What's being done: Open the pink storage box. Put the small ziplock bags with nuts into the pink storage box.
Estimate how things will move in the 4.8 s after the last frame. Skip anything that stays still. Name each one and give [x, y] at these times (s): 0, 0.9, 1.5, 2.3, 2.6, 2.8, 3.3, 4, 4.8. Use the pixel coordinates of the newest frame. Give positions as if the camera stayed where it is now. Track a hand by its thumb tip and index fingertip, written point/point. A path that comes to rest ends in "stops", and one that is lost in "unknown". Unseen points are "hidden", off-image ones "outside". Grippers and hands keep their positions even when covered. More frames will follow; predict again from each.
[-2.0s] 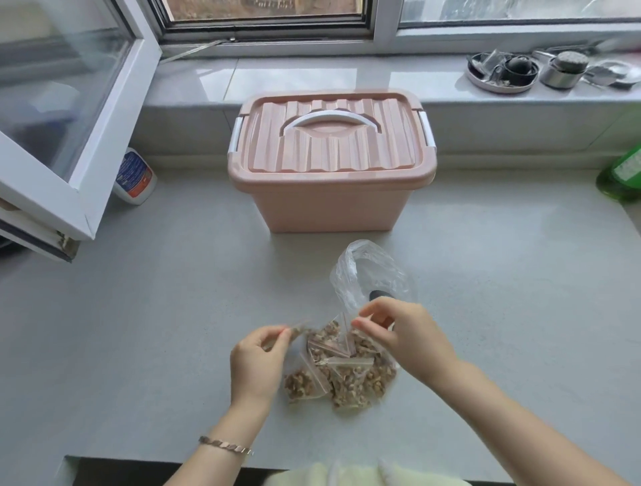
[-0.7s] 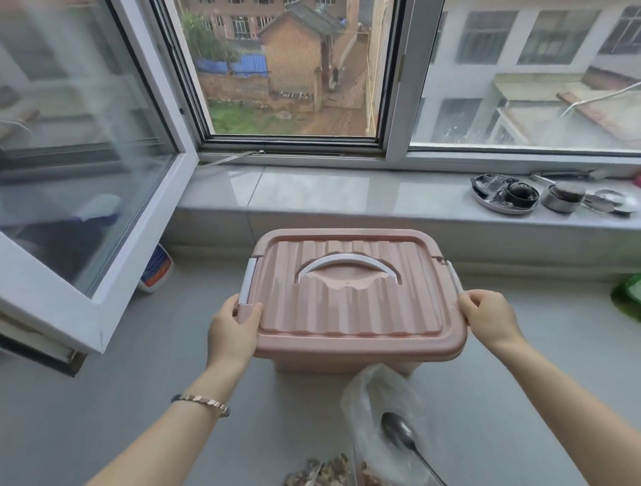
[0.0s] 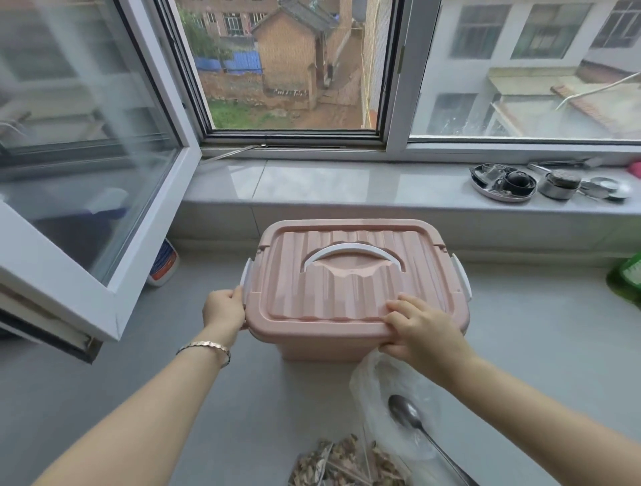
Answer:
pink box lid with white handle: [355, 279] [413, 214] [554, 390] [534, 398] stops
small ziplock bag of nuts: hidden hidden hidden [304, 466] [305, 361] [325, 281] [325, 283] [326, 295] [326, 295]
small ziplock bag of nuts: outside outside outside outside [391, 368] [373, 271] [344, 279] stops
left hand: [238, 288]/[241, 307] [278, 323]/[250, 298] [279, 322]/[252, 299] [296, 463]/[292, 478] [298, 345]/[300, 352] [321, 271]/[320, 275] [319, 273]/[319, 269] [327, 448]/[330, 436] outside
right hand: [391, 369]/[396, 337] [428, 278]/[444, 261] [516, 424]/[546, 434] outside [402, 330]/[399, 328] [384, 251]/[379, 249] [353, 268]/[346, 267] [375, 429]/[365, 419] [357, 482]/[354, 484]

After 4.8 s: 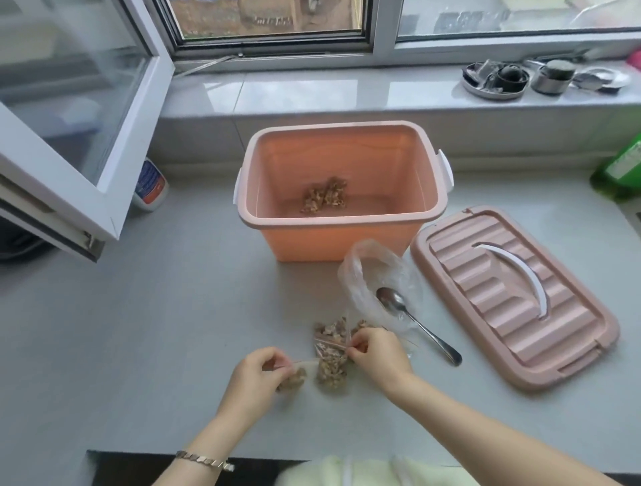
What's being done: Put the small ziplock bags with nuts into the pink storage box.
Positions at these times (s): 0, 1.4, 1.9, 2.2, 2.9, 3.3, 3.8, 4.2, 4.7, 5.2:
small ziplock bag of nuts: [293, 377] [311, 207] [311, 198] stops
small ziplock bag of nuts: [333, 365] [335, 202] [336, 196] stops
small ziplock bag of nuts: [330, 332] [330, 332] [330, 332] [337, 324] [289, 339] [300, 184] [307, 214] stops
small ziplock bag of nuts: hidden hidden [360, 338] [363, 345] [358, 341] [368, 174] [336, 211] [338, 206] stops
left hand: [291, 369]/[289, 372] [303, 180]/[303, 165] [336, 316]/[323, 287] [338, 331]/[325, 304] [303, 343]/[278, 326] [308, 179]/[289, 162] [306, 211]/[300, 199] [311, 196]/[307, 182] [302, 225]/[303, 214] [301, 221]/[306, 209]
right hand: [348, 348]/[345, 350] [346, 183]/[349, 176] [380, 322]/[382, 330] [375, 337]/[386, 327] [365, 337]/[368, 343] [386, 161]/[392, 161] [342, 202]/[344, 200] [358, 185]/[352, 179] [398, 347]/[406, 340] [401, 341]/[405, 347]

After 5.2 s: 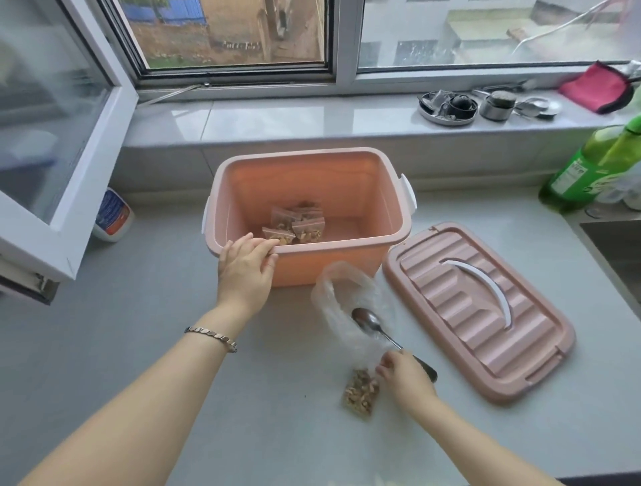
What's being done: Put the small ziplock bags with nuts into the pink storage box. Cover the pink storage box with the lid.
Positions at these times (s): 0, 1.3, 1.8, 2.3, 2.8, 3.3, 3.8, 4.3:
pink box lid with white handle: [478, 307] [478, 307] [474, 303] [488, 255] [321, 207] [306, 214] stops
small ziplock bag of nuts: [363, 392] [295, 240] [295, 240] [295, 240] hidden hidden hidden hidden
left hand: [271, 249]/[277, 237] [273, 248]/[276, 247] [279, 251]/[272, 248] [278, 253]/[275, 249] [232, 220]/[197, 193] [205, 223]/[192, 206] [220, 206]/[212, 190] [219, 209]/[210, 220]
right hand: [378, 363]/[382, 369] [347, 208]/[346, 205] [435, 334]/[444, 325] [474, 264]/[483, 258] [345, 280]/[340, 259] [386, 203]/[395, 189] [395, 198]/[399, 196] [394, 202]/[399, 208]

